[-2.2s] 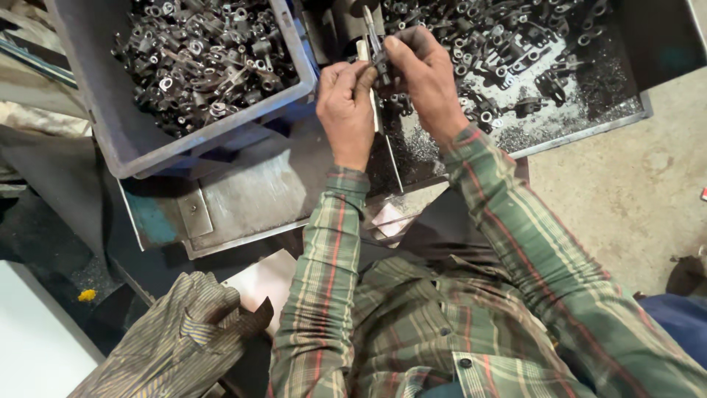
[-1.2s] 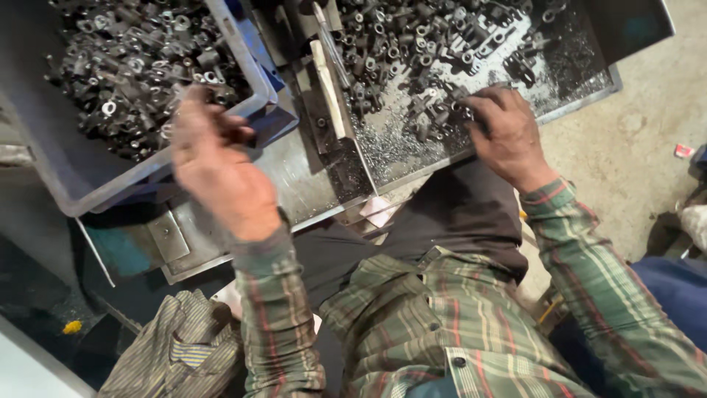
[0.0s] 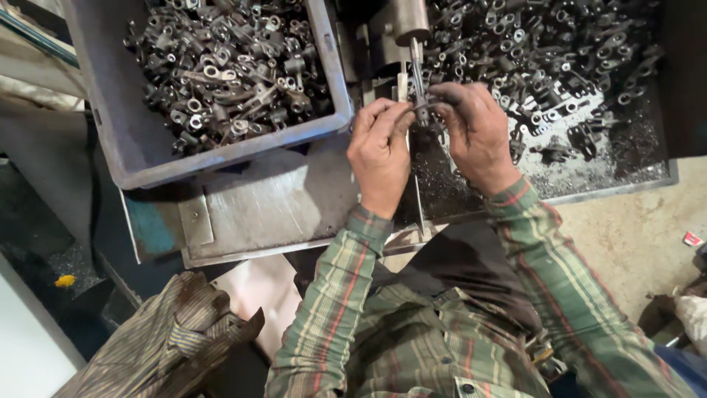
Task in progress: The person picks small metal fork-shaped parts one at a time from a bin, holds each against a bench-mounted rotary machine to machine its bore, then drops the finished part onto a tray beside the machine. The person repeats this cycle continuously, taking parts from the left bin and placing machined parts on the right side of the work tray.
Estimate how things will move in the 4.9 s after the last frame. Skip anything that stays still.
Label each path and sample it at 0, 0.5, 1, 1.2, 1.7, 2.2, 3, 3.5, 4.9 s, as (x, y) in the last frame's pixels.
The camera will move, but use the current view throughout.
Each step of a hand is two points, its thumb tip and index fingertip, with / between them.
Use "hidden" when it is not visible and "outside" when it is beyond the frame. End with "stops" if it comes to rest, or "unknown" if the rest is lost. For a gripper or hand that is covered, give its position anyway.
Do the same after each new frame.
small metal rocker part: (422, 106) (422, 100) (418, 106) (412, 102) (410, 107) (265, 89) hidden hidden hidden
small metal rocker part: hidden hidden hidden hidden hidden (519, 162) (428, 137) (423, 112) hidden
left hand: (410, 116)/(404, 104) (406, 108)/(403, 96) (404, 113)/(401, 101) (400, 116)/(395, 105) (399, 114)/(393, 103) (270, 129)/(278, 117) (411, 148)/(409, 133) (408, 119)/(403, 108) (241, 98)/(232, 92)
right hand: (441, 103)/(438, 89) (440, 91)/(435, 82) (431, 79)/(431, 86) (425, 84)/(427, 90) (421, 89)/(426, 92) (505, 161)/(528, 161) (443, 132)/(445, 118) (440, 107)/(436, 85) (571, 172)/(580, 156)

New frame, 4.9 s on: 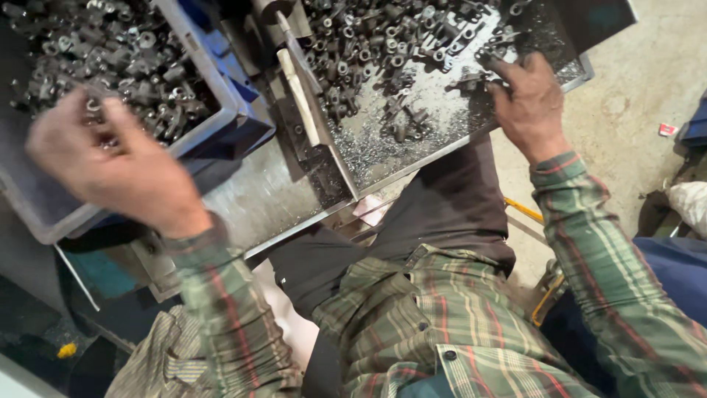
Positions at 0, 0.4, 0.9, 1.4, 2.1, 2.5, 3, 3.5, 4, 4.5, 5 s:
small metal rocker part: (484, 77) (411, 82) (329, 88) (316, 66) (310, 62) (283, 118) hidden hidden hidden hidden hidden
small metal rocker part: hidden hidden hidden hidden hidden (392, 110) (392, 117) (326, 89) (310, 65) (303, 46) (302, 51)
left hand: (115, 106)/(102, 102) (339, 122)/(326, 104) (311, 101)/(301, 88) (302, 75)/(292, 65) (298, 77)/(290, 69) (273, 124)/(269, 121) (282, 126)/(275, 114) (319, 104)/(307, 84) (302, 82)/(293, 70) (292, 61)/(284, 50) (292, 65)/(283, 56)
right hand: (493, 87)/(495, 68) (420, 82)/(418, 70) (342, 79)/(336, 64) (326, 57)/(316, 37) (323, 60)/(316, 45) (384, 127)/(383, 107) (385, 127)/(374, 105) (343, 82)/(336, 63) (328, 62)/(314, 40) (325, 38)/(309, 19) (322, 43)/(312, 34)

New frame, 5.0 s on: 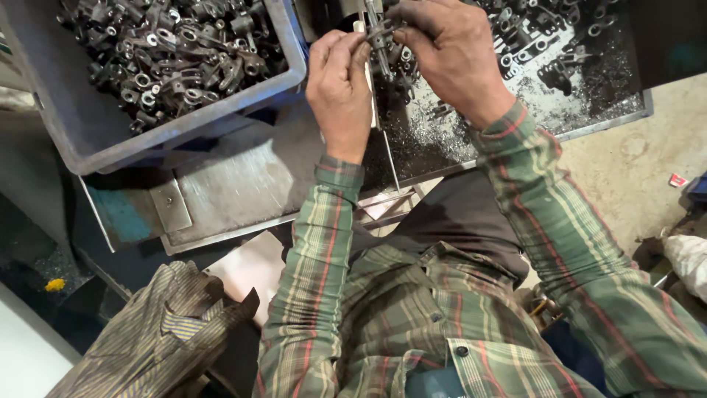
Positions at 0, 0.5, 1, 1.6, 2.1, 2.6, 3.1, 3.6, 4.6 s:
small metal rocker part: (379, 33) (208, 39) hidden hidden hidden hidden hidden hidden hidden
small metal rocker part: hidden (446, 112) (424, 113) (391, 76) (387, 46) (380, 32) (234, 62) hidden hidden
small metal rocker part: hidden hidden hidden hidden hidden hidden (476, 123) (450, 128) (386, 57)
left hand: (363, 46)/(356, 34) (222, 83)/(230, 69) (390, 117)/(383, 95) (374, 86)/(369, 70) (371, 61)/(364, 45) (368, 45)/(359, 32) (246, 99)/(252, 81) (394, 139)/(387, 113) (365, 70)/(367, 53)
right hand: (403, 30)/(397, 18) (433, 123)/(442, 106) (439, 113)/(423, 103) (410, 76)/(409, 54) (405, 47)/(408, 19) (398, 32)/outside (477, 127)/(487, 107) (465, 116)/(460, 128) (400, 44)/(397, 34)

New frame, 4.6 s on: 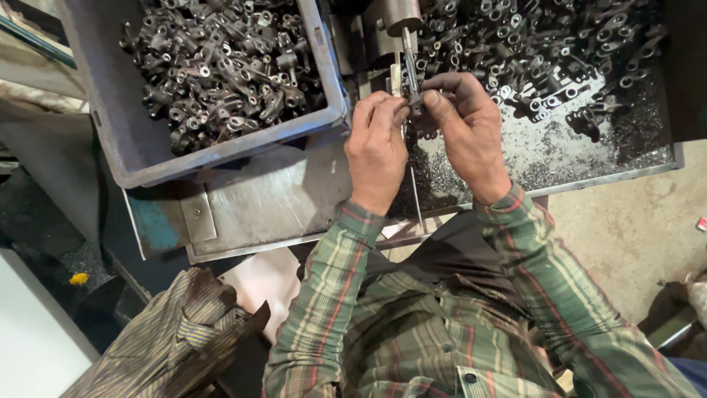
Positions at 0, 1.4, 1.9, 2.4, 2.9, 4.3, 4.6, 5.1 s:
small metal rocker part: (416, 104) (307, 97) hidden hidden hidden hidden hidden hidden
small metal rocker part: hidden (519, 98) (471, 134) (421, 109) (415, 90) hidden hidden hidden
small metal rocker part: hidden hidden hidden hidden hidden (488, 121) (420, 134) (417, 121)
left hand: (395, 114)/(399, 99) (307, 120)/(313, 116) (407, 166)/(401, 145) (410, 121)/(403, 106) (400, 105)/(398, 90) (409, 162)/(395, 138) (414, 150)/(405, 129) (406, 133)/(401, 116)
right hand: (431, 93)/(429, 83) (487, 91)/(520, 101) (487, 125)/(477, 110) (436, 110)/(429, 90) (435, 75)/(428, 80) (476, 119)/(483, 100) (442, 116)/(437, 119) (433, 109)/(430, 106)

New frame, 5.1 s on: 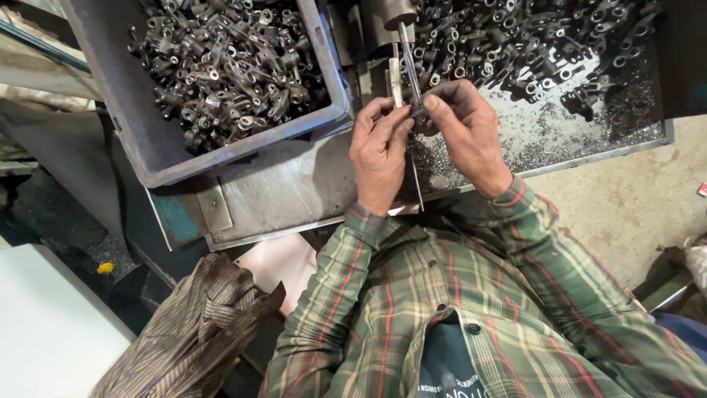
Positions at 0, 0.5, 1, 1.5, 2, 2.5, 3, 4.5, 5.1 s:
small metal rocker part: (418, 112) (411, 94) (413, 88) (404, 93) (296, 105) hidden hidden hidden hidden
small metal rocker part: hidden hidden hidden hidden (534, 98) (504, 117) (457, 144) (411, 88) (402, 90)
left hand: (408, 123)/(403, 108) (402, 103)/(387, 86) (402, 95)/(395, 83) (395, 103)/(387, 93) (276, 117)/(302, 104) (403, 151)/(408, 144) (426, 173)/(423, 146) (400, 98)/(396, 84) (395, 102)/(386, 90)
right hand: (432, 100)/(430, 97) (427, 81)/(427, 81) (429, 66)/(422, 70) (418, 78)/(417, 83) (526, 105)/(541, 89) (489, 118)/(516, 99) (468, 147)/(457, 129) (418, 50)/(405, 87) (412, 58)/(397, 99)

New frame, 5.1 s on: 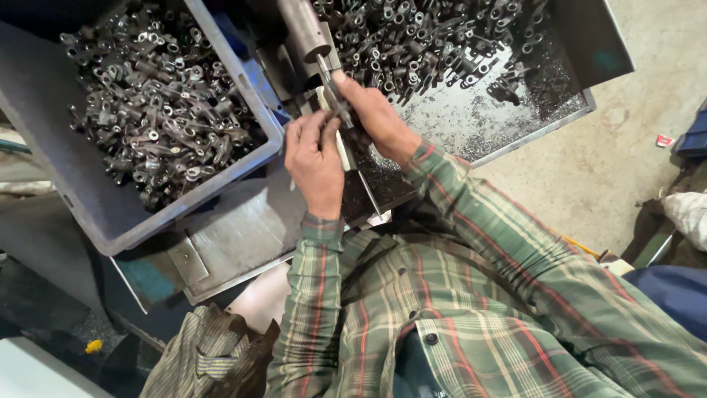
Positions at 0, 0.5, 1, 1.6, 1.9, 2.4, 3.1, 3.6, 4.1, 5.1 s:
small metal rocker part: (339, 108) (195, 151) hidden hidden hidden hidden hidden hidden hidden hidden
small metal rocker part: hidden (453, 82) (453, 92) (363, 131) (359, 128) (353, 119) (349, 108) (337, 114) (232, 145) hidden
small metal rocker part: hidden hidden hidden hidden hidden hidden hidden hidden (478, 70) (362, 131)
left hand: (334, 121)/(323, 112) (200, 175)/(226, 160) (358, 166)/(340, 146) (357, 148)/(345, 132) (353, 141)/(337, 121) (347, 128)/(319, 102) (342, 121)/(332, 104) (337, 125)/(326, 112) (227, 165)/(240, 163) (356, 149)/(345, 131)
right hand: (342, 78)/(339, 118) (432, 86)/(452, 77) (441, 97)/(448, 94) (381, 119)/(376, 124) (377, 116)/(374, 117) (368, 107)/(371, 105) (361, 83)/(349, 106) (347, 96)/(352, 113) (473, 76)/(484, 56) (371, 115)/(372, 117)

